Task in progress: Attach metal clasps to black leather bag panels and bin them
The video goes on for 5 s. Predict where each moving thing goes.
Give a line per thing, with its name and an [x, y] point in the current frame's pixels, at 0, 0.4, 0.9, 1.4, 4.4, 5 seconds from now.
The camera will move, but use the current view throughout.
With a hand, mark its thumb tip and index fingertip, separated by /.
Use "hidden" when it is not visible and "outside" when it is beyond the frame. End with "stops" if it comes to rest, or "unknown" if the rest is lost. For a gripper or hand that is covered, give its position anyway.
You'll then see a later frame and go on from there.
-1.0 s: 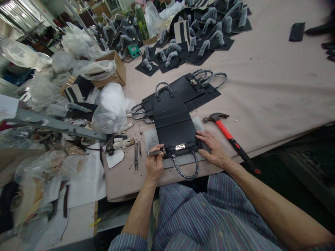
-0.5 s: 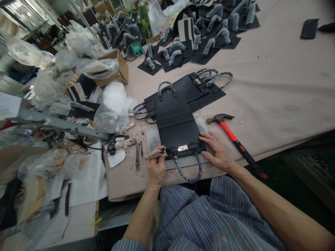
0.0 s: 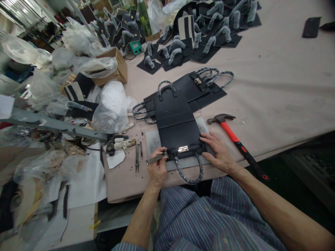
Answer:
flat metal pronged punch: [156, 158] [157, 152] [159, 149] [161, 148] hidden hidden
left hand: [165, 156]/[163, 154] [165, 153]/[164, 152] [166, 152]/[167, 149] [166, 152]/[167, 148] unknown

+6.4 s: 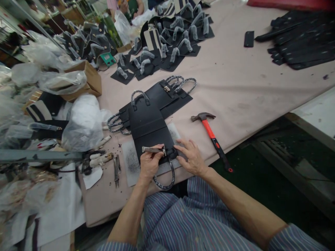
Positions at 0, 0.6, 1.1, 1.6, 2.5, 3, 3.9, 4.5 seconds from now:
flat metal pronged punch: [153, 150] [153, 148] [153, 149] [151, 149] [152, 147] [145, 148] [145, 141] [146, 141]
left hand: [162, 152]/[162, 148] [162, 151]/[162, 148] [162, 151]/[161, 148] [161, 151]/[161, 148] [161, 149]/[162, 147] [156, 149]/[155, 146] [152, 141]/[154, 142] [154, 142]/[156, 143]
right hand: [179, 157]/[174, 147] [179, 156]/[175, 147] [179, 156]/[175, 147] [178, 156]/[175, 147] [178, 156]/[175, 147] [176, 153]/[175, 150] [167, 158]/[169, 157] [166, 157]/[166, 155]

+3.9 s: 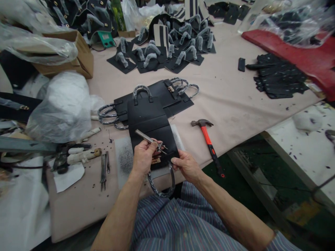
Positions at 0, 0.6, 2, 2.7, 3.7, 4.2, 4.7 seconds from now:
flat metal pronged punch: [149, 139] [150, 139] [153, 136] [154, 135] [161, 140] [167, 148] [165, 146]
left hand: [159, 141]/[157, 142] [160, 142]/[160, 143] [166, 142]/[165, 142] [166, 143]/[166, 141] [168, 148]/[169, 145] [171, 152]/[172, 149] [171, 151]/[171, 149]
right hand: [171, 161]/[172, 159] [170, 159]/[169, 156] [176, 158]/[174, 160] [175, 155]/[174, 157] [176, 161]/[173, 160] [181, 159]/[181, 164] [177, 158]/[180, 160]

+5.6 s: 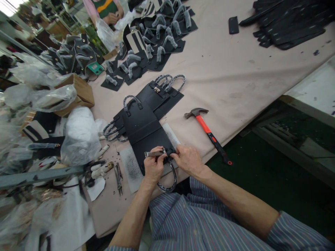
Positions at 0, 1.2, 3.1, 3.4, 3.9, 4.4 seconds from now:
claw hammer with red and black handle: [209, 133] [209, 133] hidden [212, 118] [206, 133] [209, 133]
flat metal pronged punch: [155, 153] [159, 148] [162, 146] stops
left hand: [163, 154]/[163, 153] [165, 153]/[166, 149] [166, 154]/[167, 154] [167, 153]/[168, 153] [167, 153]/[168, 152] [168, 153]/[167, 147]
right hand: [172, 154]/[178, 155] [210, 141]/[213, 137] unknown

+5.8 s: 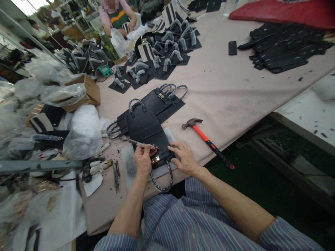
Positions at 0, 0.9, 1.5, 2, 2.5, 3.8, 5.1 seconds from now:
flat metal pronged punch: [140, 144] [115, 174] [112, 176] [114, 173] [119, 168] [121, 170] [121, 170]
left hand: [151, 145]/[151, 147] [112, 176]/[111, 177] [112, 178]/[110, 179] [117, 174]/[116, 176] [120, 172]/[121, 172] [112, 181]/[112, 182] unknown

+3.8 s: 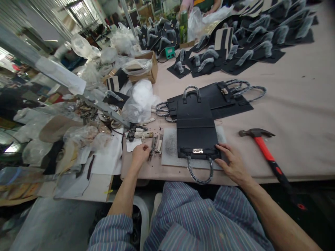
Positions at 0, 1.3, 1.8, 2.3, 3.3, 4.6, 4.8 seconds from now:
steel two-pronged punch: [152, 148] [152, 148] [152, 148] [152, 148] [152, 148] [182, 143] [182, 144]

